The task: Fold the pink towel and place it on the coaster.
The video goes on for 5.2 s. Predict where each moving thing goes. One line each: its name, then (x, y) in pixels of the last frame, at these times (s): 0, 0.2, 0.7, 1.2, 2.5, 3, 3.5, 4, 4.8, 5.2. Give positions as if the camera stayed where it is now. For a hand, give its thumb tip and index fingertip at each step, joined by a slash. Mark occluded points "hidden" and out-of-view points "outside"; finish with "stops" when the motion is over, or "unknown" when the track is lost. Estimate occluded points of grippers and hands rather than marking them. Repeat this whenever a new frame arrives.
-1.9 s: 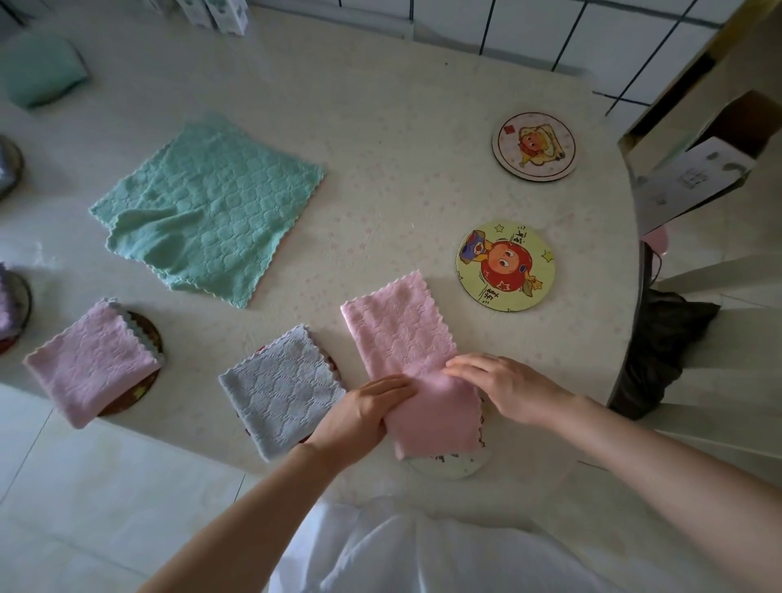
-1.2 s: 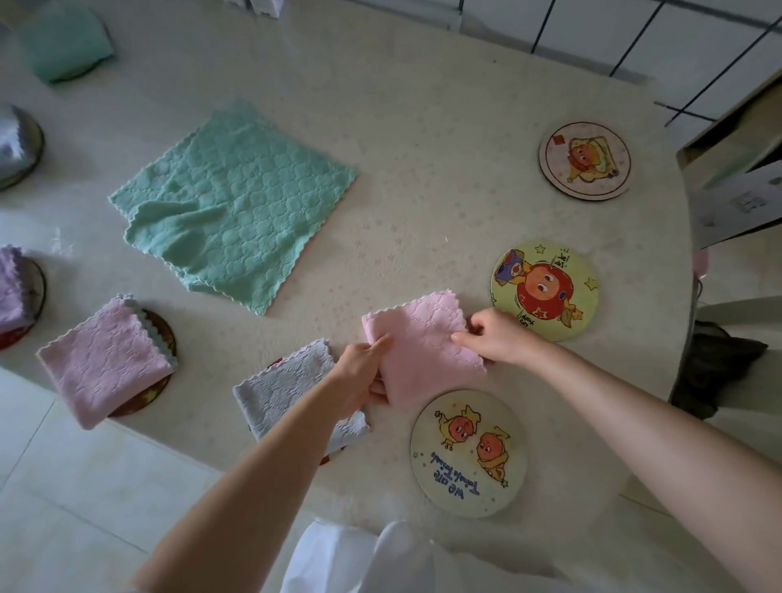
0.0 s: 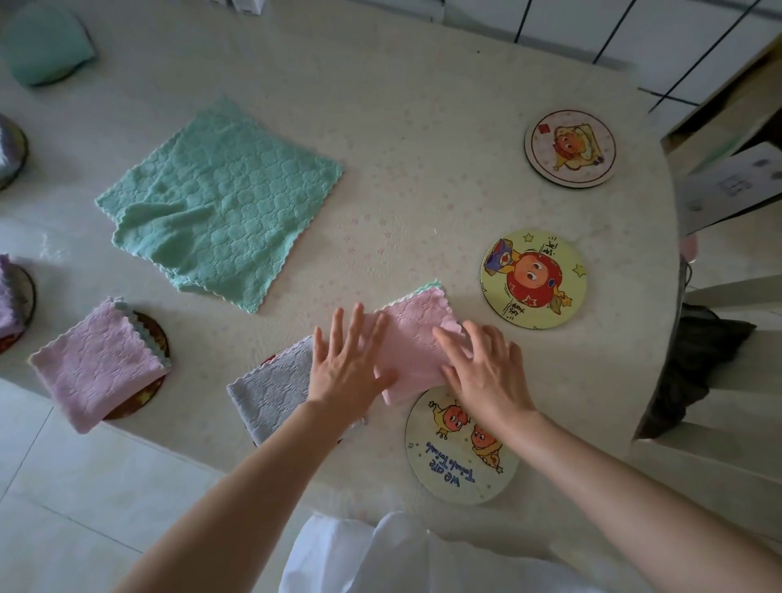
pink towel with green reverse side: (415, 342) (417, 342) (415, 346) (450, 371) (460, 439) stops
pink towel with green reverse side: (230, 208) (230, 208) (230, 208) (230, 208) (230, 208) (230, 208) (230, 193) (220, 187) (426, 166) (460, 269)
left hand: (398, 372)/(380, 309) (399, 370)/(377, 306) (369, 322)/(359, 314) (402, 370)/(396, 354) (322, 332)/(332, 319) (273, 283)/(268, 273) (231, 232)/(233, 236) (120, 169)/(137, 165) (326, 237)/(354, 202) (398, 378)/(430, 345)
right hand: (452, 364)/(446, 330) (463, 371)/(464, 333) (456, 357)/(466, 352) (508, 379)/(512, 375) (460, 323)/(458, 323) (328, 242)/(320, 235) (299, 228)/(286, 216) (265, 125)/(260, 129) (534, 153)/(506, 117) (596, 313)/(574, 304)

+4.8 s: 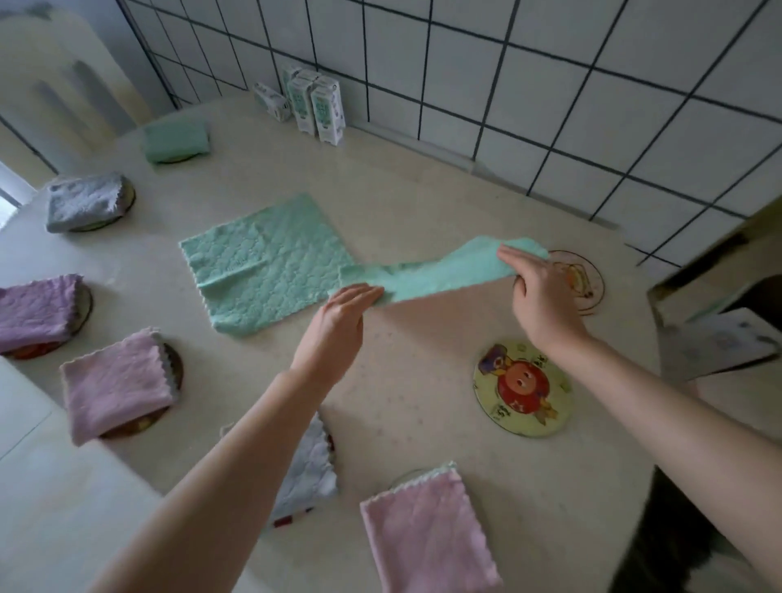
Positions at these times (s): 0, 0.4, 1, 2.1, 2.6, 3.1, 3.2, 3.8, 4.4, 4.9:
pink towel with green reverse side: (440, 273) (457, 364) (457, 377) (444, 364) (447, 357) (446, 359) (446, 359) (444, 359) (442, 369) (451, 418)
left hand: (348, 311)/(376, 288) (382, 455)/(418, 428) (388, 432)/(394, 427) (364, 342)/(362, 347) (418, 370)/(413, 348) (461, 431)/(434, 394) (444, 439)/(414, 404) (424, 445)/(393, 415) (485, 434)/(466, 396) (448, 464)/(453, 432)
right hand: (526, 278)/(505, 248) (577, 429)/(557, 416) (568, 401)/(570, 398) (509, 305)/(514, 309) (516, 352)/(501, 325) (542, 399)/(506, 373) (557, 403)/(518, 377) (545, 391)/(521, 376) (505, 430)/(484, 427) (535, 421)/(476, 408)

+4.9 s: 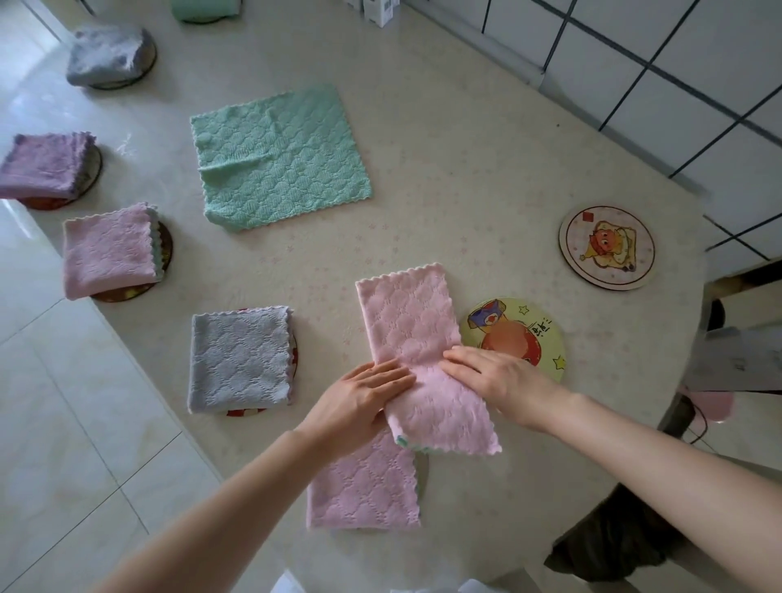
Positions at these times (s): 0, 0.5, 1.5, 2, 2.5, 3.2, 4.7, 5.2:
pink towel with green reverse side: (423, 361) (416, 353) (406, 321) (402, 323) (409, 323) (411, 320) (505, 343) (497, 351)
left hand: (398, 404)/(415, 375) (379, 383)/(395, 371) (366, 316)/(374, 346) (372, 326)/(361, 296) (378, 335)/(362, 290) (364, 297)/(370, 285) (475, 310)/(476, 293) (449, 307)/(446, 299)
right hand: (508, 387)/(447, 358) (475, 390)/(451, 360) (440, 290)/(448, 297) (425, 298)/(424, 272) (444, 324)/(445, 297) (460, 325)/(468, 325) (564, 369)/(577, 346) (563, 384)/(568, 370)

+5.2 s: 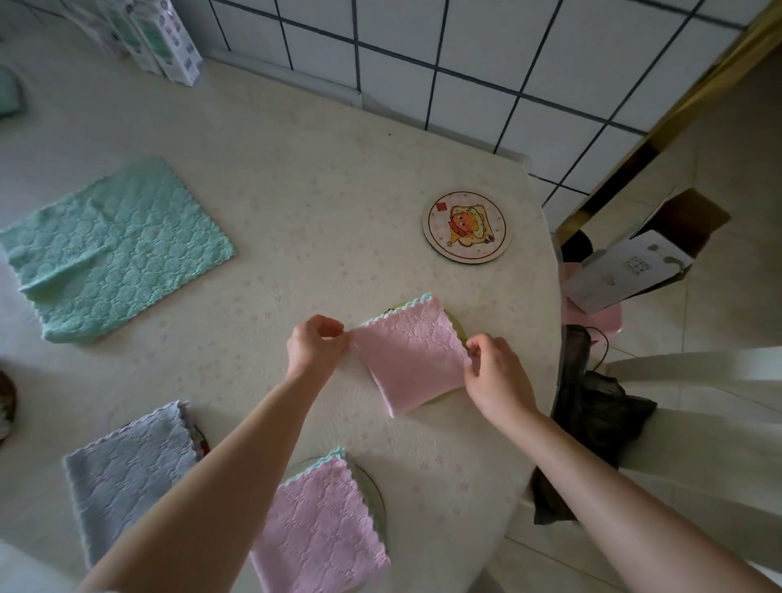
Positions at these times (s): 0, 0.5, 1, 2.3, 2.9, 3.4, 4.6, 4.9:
pink towel with green reverse side: (115, 248) (115, 248) (106, 243) (240, 301) (255, 304) (262, 298) (251, 298) (250, 298)
left hand: (347, 334)/(341, 327) (200, 326)/(207, 317) (117, 345)/(121, 305) (177, 410)/(191, 389) (159, 342)/(158, 336) (155, 318)/(163, 322) (277, 359)/(261, 329) (239, 395)/(217, 372)
right hand: (470, 363)/(470, 348) (314, 292)/(300, 281) (216, 260)/(213, 268) (369, 317)/(350, 314) (330, 254)/(319, 249) (301, 230)/(306, 230) (320, 326)/(292, 309) (357, 316)/(337, 295)

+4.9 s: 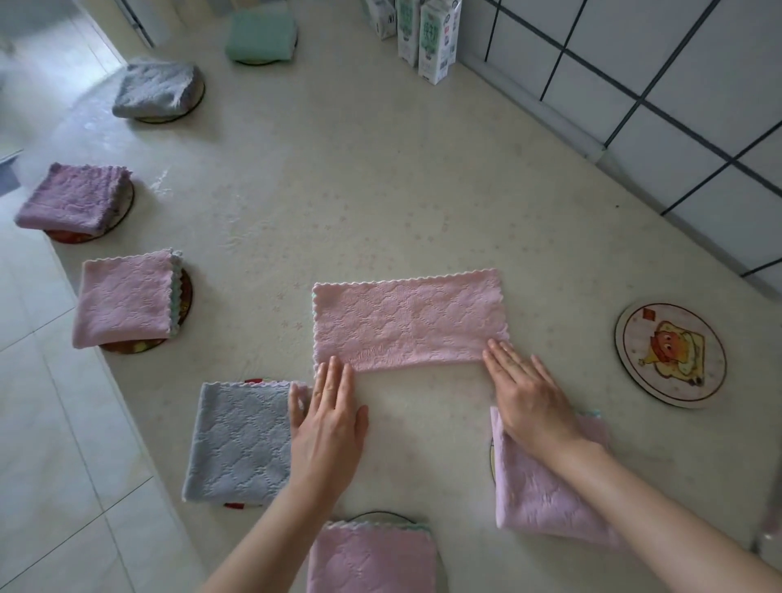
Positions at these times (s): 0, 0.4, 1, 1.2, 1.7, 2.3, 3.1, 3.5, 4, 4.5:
pink towel with green reverse side: (409, 320) (412, 314) (400, 358) (404, 395) (396, 400) (381, 348) (374, 339) (383, 348) (381, 356) (453, 373)
left hand: (360, 409)/(347, 372) (363, 384)/(338, 352) (405, 413)/(412, 382) (389, 441)/(409, 414) (367, 444)/(393, 415) (351, 350)/(361, 363) (375, 378)/(369, 342) (350, 357)/(337, 315) (337, 330)/(336, 313) (408, 342)/(413, 332)
right hand: (506, 393)/(489, 355) (509, 366)/(491, 356) (425, 451)/(408, 438) (466, 437)/(425, 408) (450, 416)/(423, 409) (418, 338)/(438, 352) (386, 354)/(382, 318) (412, 359)/(416, 329) (422, 380)/(437, 367) (504, 415)/(510, 409)

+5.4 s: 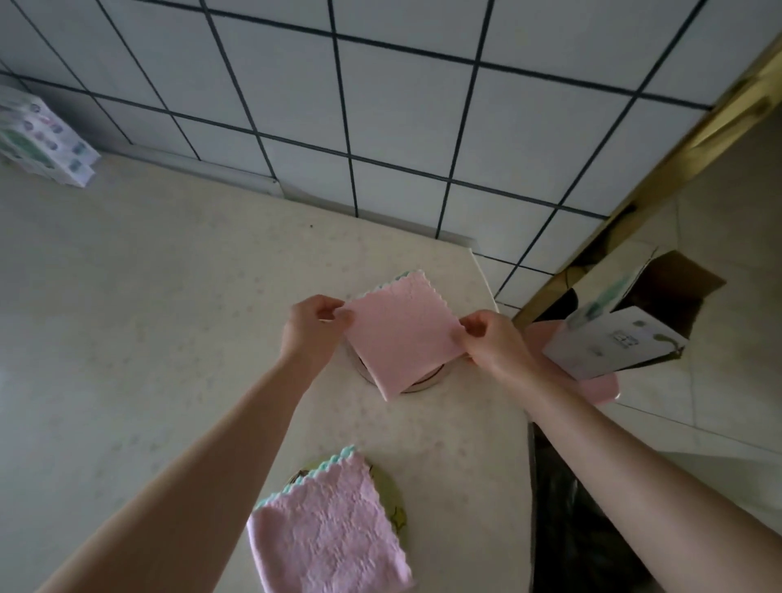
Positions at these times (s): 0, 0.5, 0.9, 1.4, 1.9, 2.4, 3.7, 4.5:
pink towel with green reverse side: (330, 532) (330, 532) (330, 532) (330, 532) (330, 532) (329, 546) (340, 548) (340, 548)
left hand: (346, 313)/(344, 309) (349, 305)/(343, 296) (356, 315)/(352, 308) (351, 350)/(343, 339) (282, 438)/(284, 427) (263, 517)/(269, 504) outside outside
right hand: (451, 329)/(453, 325) (460, 336)/(468, 352) (457, 333)/(459, 333) (453, 308)/(455, 311) (441, 418)/(437, 414) (397, 548)/(401, 544) outside outside

